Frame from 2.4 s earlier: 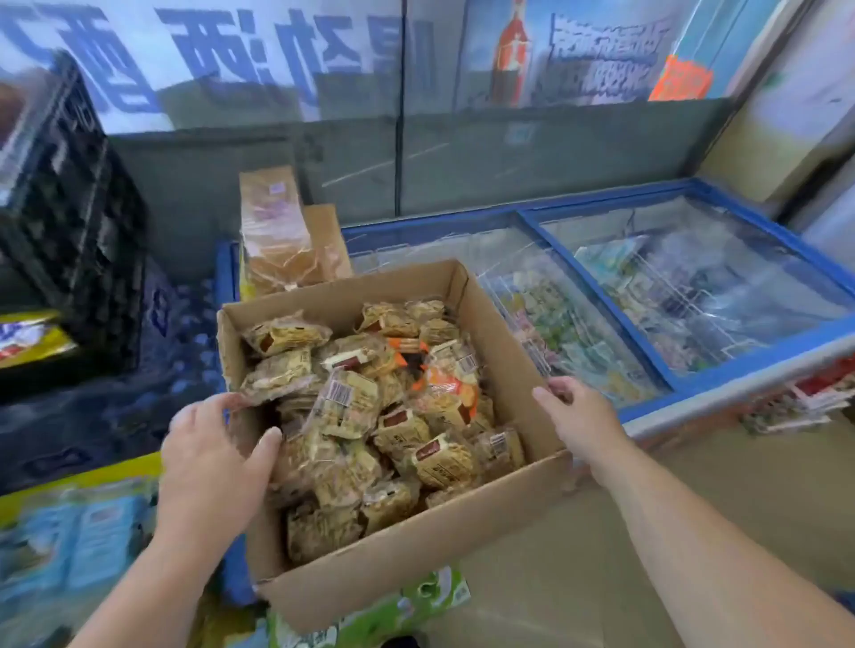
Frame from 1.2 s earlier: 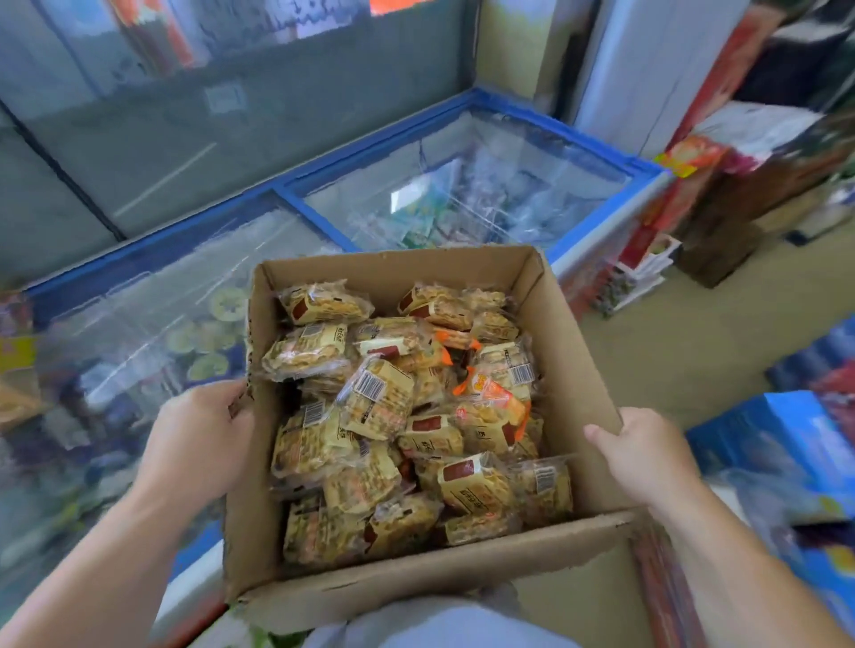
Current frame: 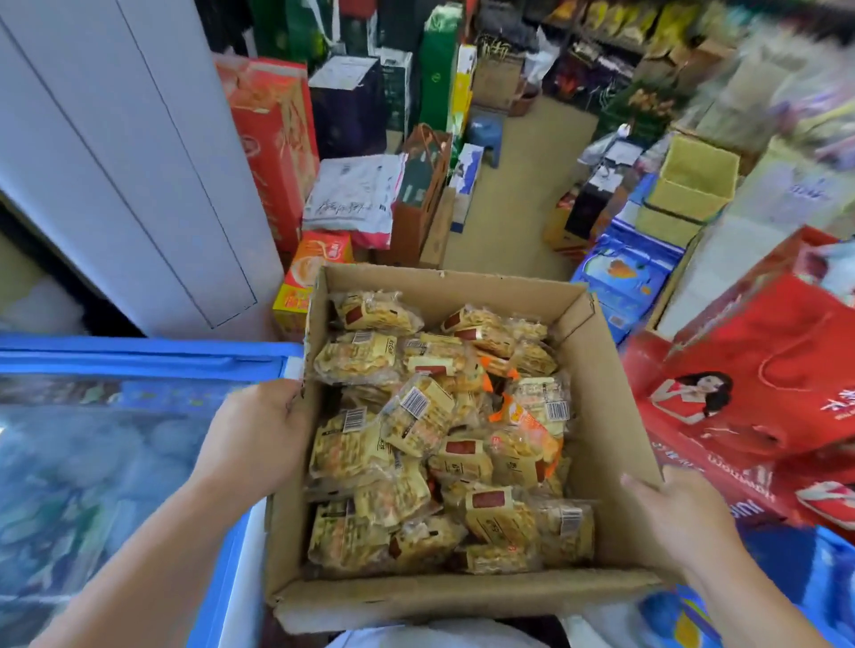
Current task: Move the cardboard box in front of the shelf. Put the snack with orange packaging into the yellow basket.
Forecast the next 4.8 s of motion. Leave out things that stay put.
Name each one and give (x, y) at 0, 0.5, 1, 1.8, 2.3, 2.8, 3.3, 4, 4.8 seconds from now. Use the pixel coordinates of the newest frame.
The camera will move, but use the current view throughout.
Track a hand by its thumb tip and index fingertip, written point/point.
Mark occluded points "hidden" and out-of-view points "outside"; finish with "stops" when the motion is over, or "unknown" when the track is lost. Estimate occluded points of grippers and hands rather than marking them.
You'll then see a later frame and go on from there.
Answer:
open cardboard box of snacks: (457, 438) (484, 255) (510, 172) (572, 101) (631, 97) (661, 121) (683, 126) (688, 131) (688, 131)
bunch of orange snack packets: (528, 430) (528, 430) (528, 430) (528, 430) (528, 430) (528, 430) (528, 430) (528, 430) (723, 123)
left hand: (288, 407)/(279, 428) (384, 208)/(391, 210) (440, 121)/(439, 119) (532, 51)/(533, 54) (611, 50)/(612, 39) (674, 73)/(672, 77) (710, 89)/(705, 93) (680, 81)/(681, 93) (685, 90)/(689, 98)
right hand: (623, 482)/(640, 507) (594, 267)/(601, 280) (593, 186)/(597, 193) (637, 118)/(638, 124) (667, 115)/(663, 115) (659, 129)/(653, 123) (672, 121)/(666, 115) (685, 103)/(699, 109) (717, 118)/(721, 127)

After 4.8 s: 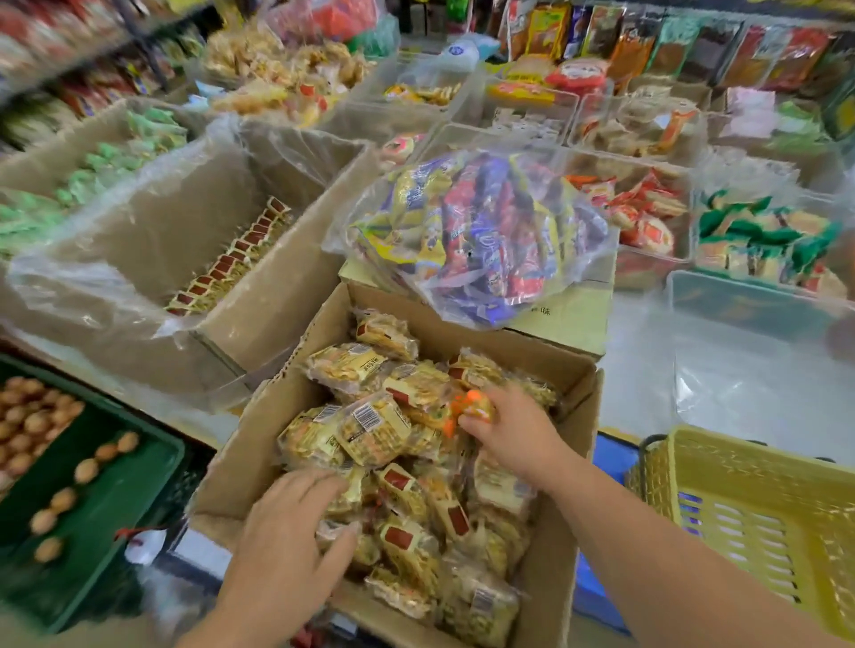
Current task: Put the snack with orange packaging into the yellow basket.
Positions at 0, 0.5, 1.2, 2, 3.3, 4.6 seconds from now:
bunch of orange snack packets: (472, 408) (443, 406) (498, 462) (512, 483) stops
bunch of orange snack packets: hidden hidden hidden hidden (369, 536) (373, 555)
left hand: (357, 519)/(348, 486) (376, 518)/(353, 499) (390, 514)/(393, 491) (350, 487)/(370, 476) (358, 514)/(387, 507) (341, 546)/(386, 524)
right hand: (457, 419)/(465, 408) (416, 410)/(452, 379) (488, 466)/(501, 422) (477, 485)/(500, 449) stops

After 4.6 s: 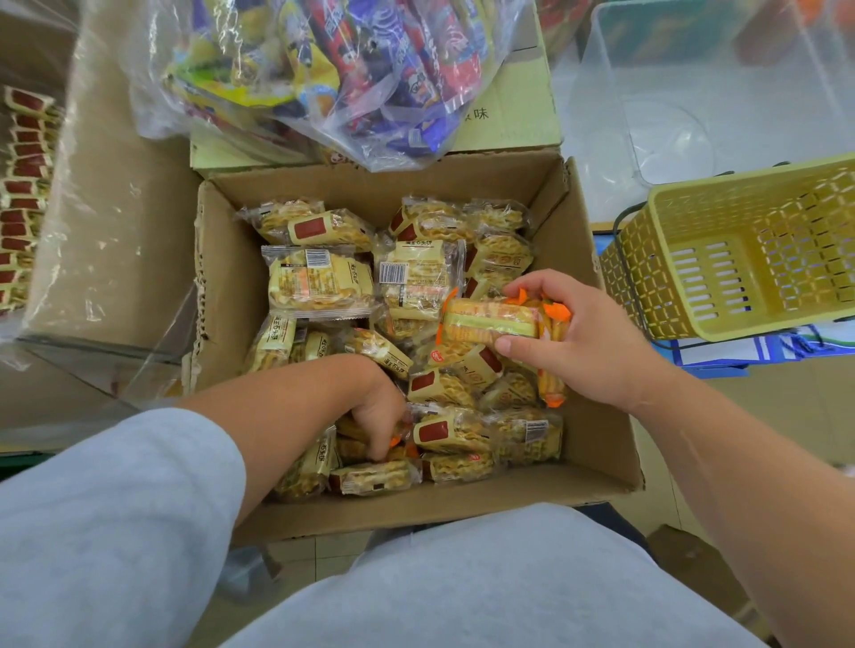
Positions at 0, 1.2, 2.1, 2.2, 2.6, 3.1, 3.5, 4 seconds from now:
bunch of orange snack packets: (505, 327) (587, 301) (759, 260) (747, 277) (737, 287) stops
bunch of orange snack packets: (395, 438) (412, 377) (644, 323) (676, 316) (729, 255) (689, 279) stops
left hand: (373, 457)/(401, 414) (405, 383)/(418, 340) (721, 291)/(683, 257) (753, 288)/(730, 252) (774, 231)/(771, 193) (774, 276)/(721, 197) (685, 321)/(659, 306) (452, 447)/(391, 411)
right hand: (496, 343)/(506, 294) (576, 309)/(577, 267) (753, 271)/(745, 243) (743, 293)/(719, 251) (837, 244)/(819, 220) (844, 281)/(834, 248) (755, 310)/(746, 274) (511, 362)/(490, 299)

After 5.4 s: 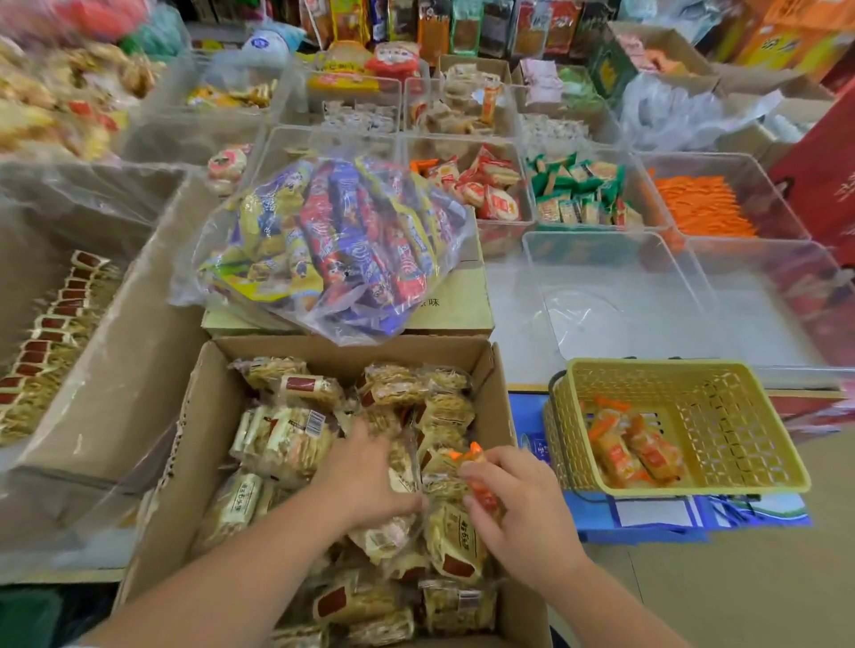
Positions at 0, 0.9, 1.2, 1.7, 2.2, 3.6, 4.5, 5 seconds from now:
large bunch of orange snack packets: hidden hidden hidden (400, 448) (393, 468) (392, 476) (393, 470) (382, 461)
left hand: (435, 499)/(387, 438) (445, 500)/(395, 458) (446, 555)/(410, 505) (389, 478)/(384, 487) (398, 491)/(387, 437) (386, 502)/(365, 483) (379, 488)/(384, 457) (384, 484)/(384, 436)

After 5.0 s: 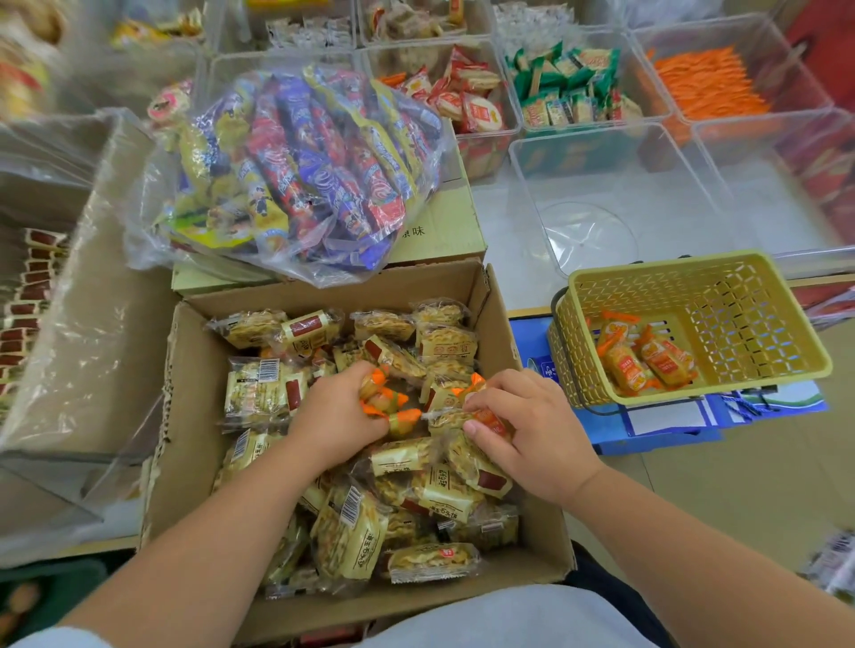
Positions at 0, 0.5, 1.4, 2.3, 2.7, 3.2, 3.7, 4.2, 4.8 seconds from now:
orange snack packet: (484, 409) (558, 385) (730, 327) hidden hidden hidden hidden hidden hidden
large bunch of orange snack packets: (385, 402) (340, 403) (648, 317) (637, 346) stops
left hand: (390, 423)/(384, 377) (339, 402)/(315, 364) (663, 308)/(639, 286) (545, 404)/(508, 363) (393, 497)/(355, 453) (365, 554)/(353, 523) (320, 441)/(320, 416) (351, 437)/(348, 454) (377, 452)/(369, 455)
right hand: (468, 419)/(467, 409) (558, 369)/(539, 358) (743, 363)/(731, 348) (685, 354)/(668, 340) (452, 464)/(429, 422) (358, 517)/(382, 444) (427, 541)/(400, 481) (406, 542)/(399, 472) (410, 536)/(410, 474)

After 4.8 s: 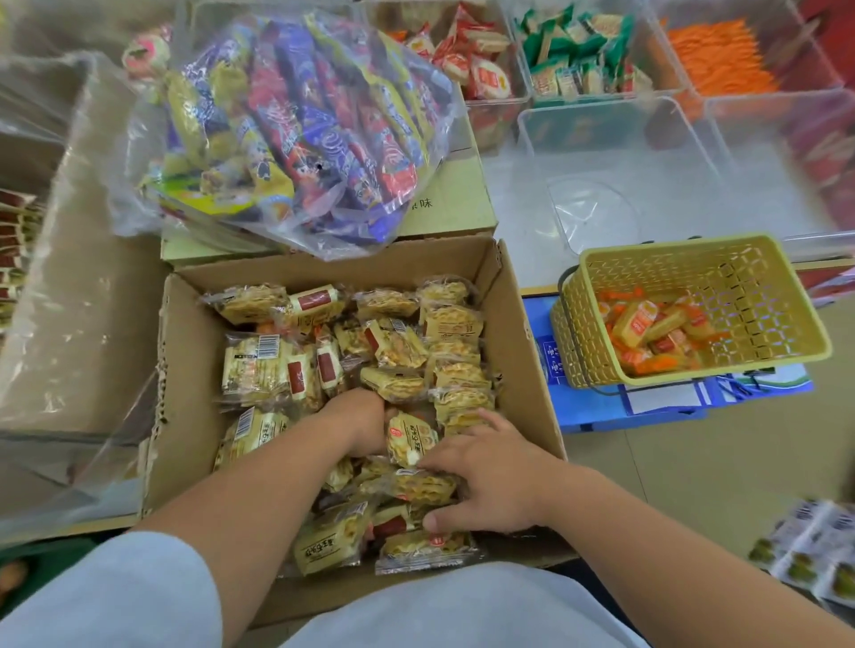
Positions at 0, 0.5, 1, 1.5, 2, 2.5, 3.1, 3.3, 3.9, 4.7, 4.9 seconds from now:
pair of orange snack packets: hidden hidden (377, 401) (162, 467) (195, 472) (200, 469) (162, 482) (132, 501) (188, 447) (641, 345) (644, 350)
orange snack packet: hidden hidden hidden hidden hidden hidden hidden hidden (391, 346) (745, 291) (724, 310)
left hand: (381, 432)/(373, 435) (370, 435)/(365, 440) (372, 441)/(366, 413) (189, 475)/(162, 449) (231, 481)/(190, 457) (234, 478)/(197, 456) (202, 481)/(158, 471) (173, 498)/(128, 485) (218, 447)/(180, 425) (648, 357)/(654, 327) (660, 359)/(647, 341)
right hand: (422, 517)/(418, 454) (422, 476)/(426, 425) (422, 403)/(428, 362) (349, 380)/(358, 323) (344, 414)/(362, 368) (392, 478)/(379, 418) (371, 404)/(391, 390) (376, 417)/(390, 396) (384, 340)/(382, 319) (747, 308)/(741, 280) (706, 342)/(689, 344)

